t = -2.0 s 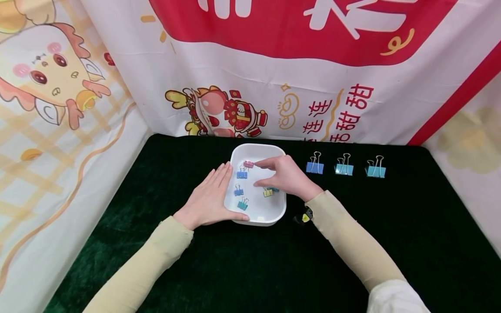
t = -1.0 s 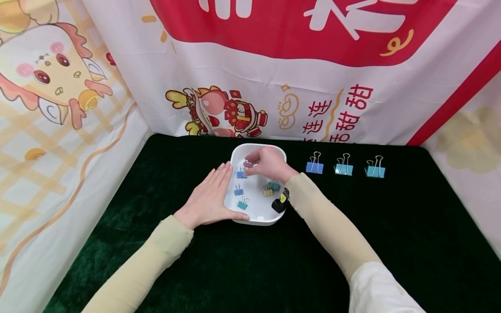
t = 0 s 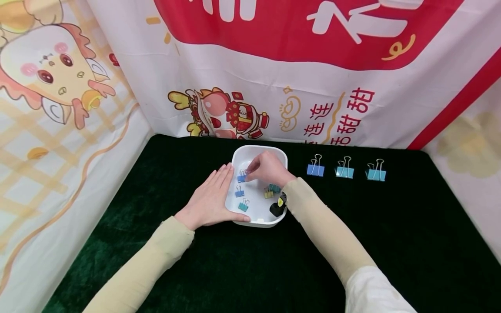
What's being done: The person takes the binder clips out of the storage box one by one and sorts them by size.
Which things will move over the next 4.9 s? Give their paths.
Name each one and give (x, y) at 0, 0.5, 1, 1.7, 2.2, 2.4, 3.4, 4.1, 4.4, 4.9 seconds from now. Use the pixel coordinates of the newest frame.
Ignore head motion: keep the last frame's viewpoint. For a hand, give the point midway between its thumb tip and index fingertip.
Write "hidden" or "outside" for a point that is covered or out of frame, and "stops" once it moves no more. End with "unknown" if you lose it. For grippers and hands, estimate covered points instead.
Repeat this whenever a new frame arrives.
medium blue binder clip: (242, 178) (241, 179) (240, 182) (241, 184) (241, 178) (240, 175) (287, 162) (317, 164) (323, 169) (319, 187)
right hand: (243, 176) (242, 178) (238, 182) (238, 186) (237, 181) (237, 177) (284, 165) (314, 167) (320, 173) (318, 189)

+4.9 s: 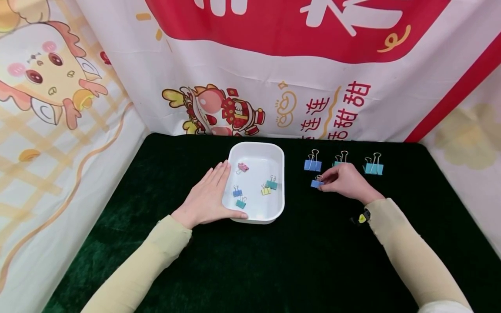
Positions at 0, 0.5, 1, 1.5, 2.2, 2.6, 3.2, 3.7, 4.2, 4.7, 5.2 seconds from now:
right hand: (315, 185) (312, 186) (312, 182) (306, 161) (261, 159) (240, 160) (237, 165) (235, 168) (235, 170) (235, 169) (235, 165)

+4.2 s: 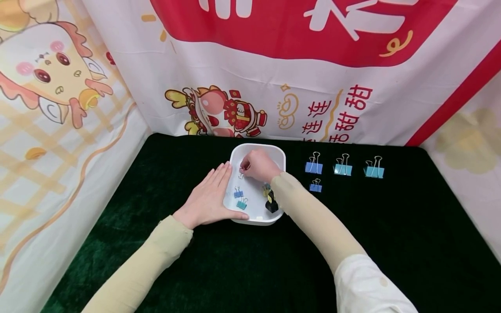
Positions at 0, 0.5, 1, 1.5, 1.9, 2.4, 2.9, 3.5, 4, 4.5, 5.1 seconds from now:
pink binder clip: (244, 168) (245, 166) (246, 163) (245, 163) (244, 156) (252, 148) (273, 145) (312, 142) (341, 152) (352, 165) (346, 187)
right hand: (237, 170) (237, 169) (237, 165) (241, 163) (240, 157) (249, 149) (270, 146) (308, 141) (339, 151) (351, 164) (347, 183)

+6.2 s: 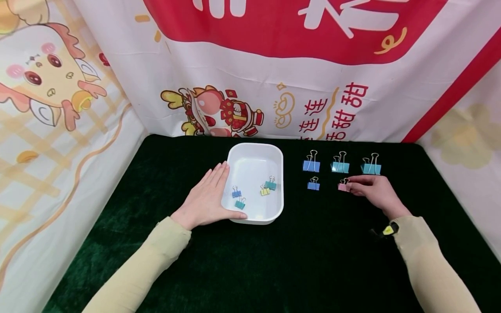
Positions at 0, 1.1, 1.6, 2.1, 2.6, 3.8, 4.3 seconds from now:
medium teal binder clip: (270, 185) (270, 185) (270, 185) (270, 185) (270, 185) (258, 183) (257, 180)
right hand: (345, 181) (333, 159) (302, 171) (274, 176) (261, 173) (252, 177) (253, 182)

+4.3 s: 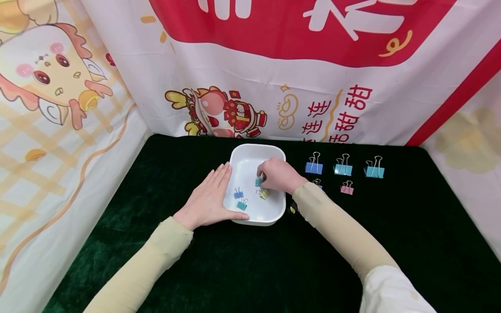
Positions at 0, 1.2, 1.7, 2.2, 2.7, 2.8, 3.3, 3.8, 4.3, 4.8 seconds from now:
medium teal binder clip: (259, 181) (262, 167) (294, 152) (321, 150) (350, 153) (356, 154) (380, 159) (386, 174) (384, 188) (382, 193)
right hand: (256, 183) (259, 169) (290, 154) (319, 151) (348, 153) (354, 154) (379, 159) (387, 173) (383, 186) (380, 191)

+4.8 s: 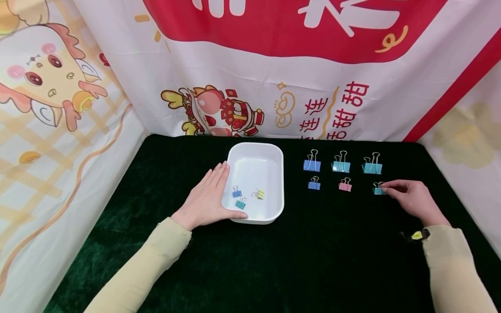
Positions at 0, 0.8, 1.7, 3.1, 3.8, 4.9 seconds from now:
right hand: (378, 188) (381, 174) (344, 158) (242, 175) (233, 186) (232, 199)

